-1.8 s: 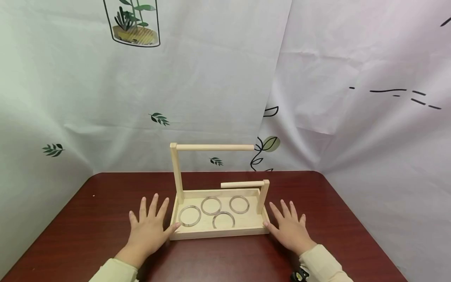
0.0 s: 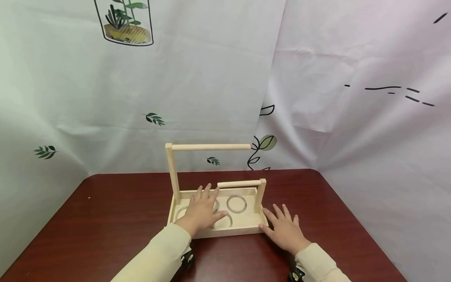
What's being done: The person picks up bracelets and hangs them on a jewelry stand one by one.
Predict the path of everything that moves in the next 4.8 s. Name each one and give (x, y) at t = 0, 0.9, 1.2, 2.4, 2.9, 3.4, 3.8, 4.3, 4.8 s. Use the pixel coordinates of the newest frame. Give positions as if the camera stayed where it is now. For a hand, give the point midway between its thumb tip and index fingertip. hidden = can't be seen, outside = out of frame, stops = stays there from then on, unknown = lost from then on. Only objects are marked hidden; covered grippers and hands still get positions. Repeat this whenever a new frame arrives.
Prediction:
left hand: (219, 202) (234, 204) (235, 203) (240, 208) (240, 210) (239, 212) (240, 213) (240, 212) (234, 209)

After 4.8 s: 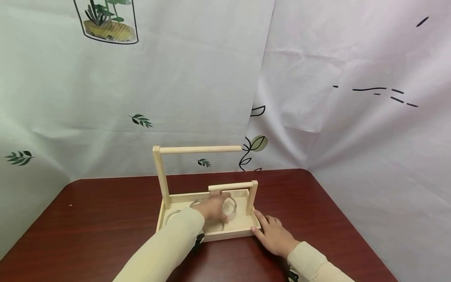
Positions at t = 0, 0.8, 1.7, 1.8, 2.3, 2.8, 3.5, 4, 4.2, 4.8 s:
translucent pale bangle bracelet: (227, 206) (210, 199) (195, 193) (194, 192) (195, 190) (200, 189) (211, 189) (214, 188) (216, 188) (223, 187)
left hand: (226, 212) (208, 203) (195, 195) (193, 195) (194, 191) (198, 190) (208, 190) (212, 188) (214, 188) (221, 188)

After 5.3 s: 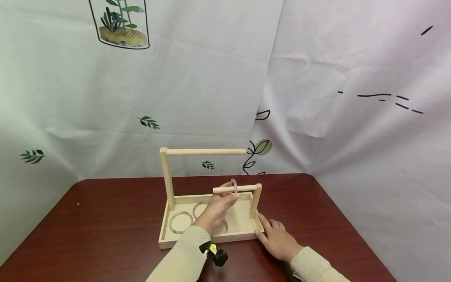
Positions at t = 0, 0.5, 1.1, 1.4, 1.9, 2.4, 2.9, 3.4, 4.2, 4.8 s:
translucent pale bangle bracelet: (234, 190) (241, 190) (245, 192) stops
left hand: (233, 191) (240, 191) (244, 193) (244, 193) (245, 194) (245, 195) (241, 194) (234, 195) (217, 204) (210, 210)

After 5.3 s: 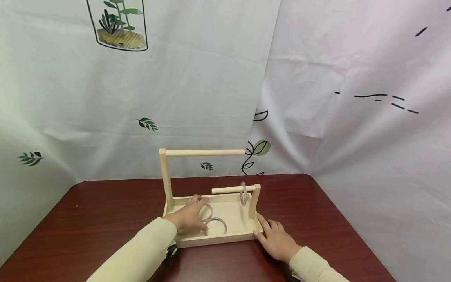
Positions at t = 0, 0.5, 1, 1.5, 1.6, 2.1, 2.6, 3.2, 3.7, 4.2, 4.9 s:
left hand: (205, 217) (205, 219) (205, 216) (199, 216) (199, 217) (199, 220) (200, 221) (199, 224) (199, 223) (198, 217) (195, 208)

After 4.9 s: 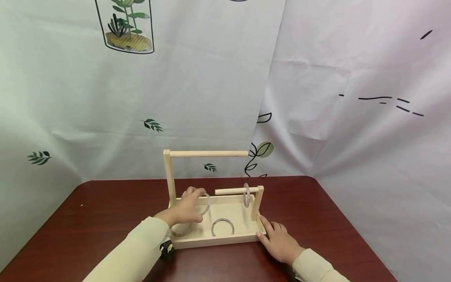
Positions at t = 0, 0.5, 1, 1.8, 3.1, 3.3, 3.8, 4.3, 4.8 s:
translucent pale bangle bracelet: (202, 204) (202, 202) (206, 197) (217, 194) (226, 194) stops
left hand: (198, 208) (199, 205) (202, 201) (213, 197) (223, 197) stops

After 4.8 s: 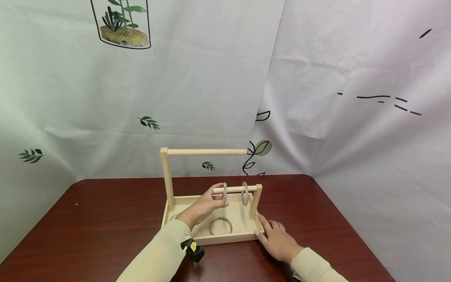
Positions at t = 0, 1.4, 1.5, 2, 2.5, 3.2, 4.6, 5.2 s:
left hand: (222, 197) (204, 208) (201, 209) (186, 216) (177, 221) (167, 228) (163, 232) (163, 230)
right hand: (254, 226) (255, 225) (254, 225) (250, 226) (242, 227) (233, 228) (217, 223) (212, 224)

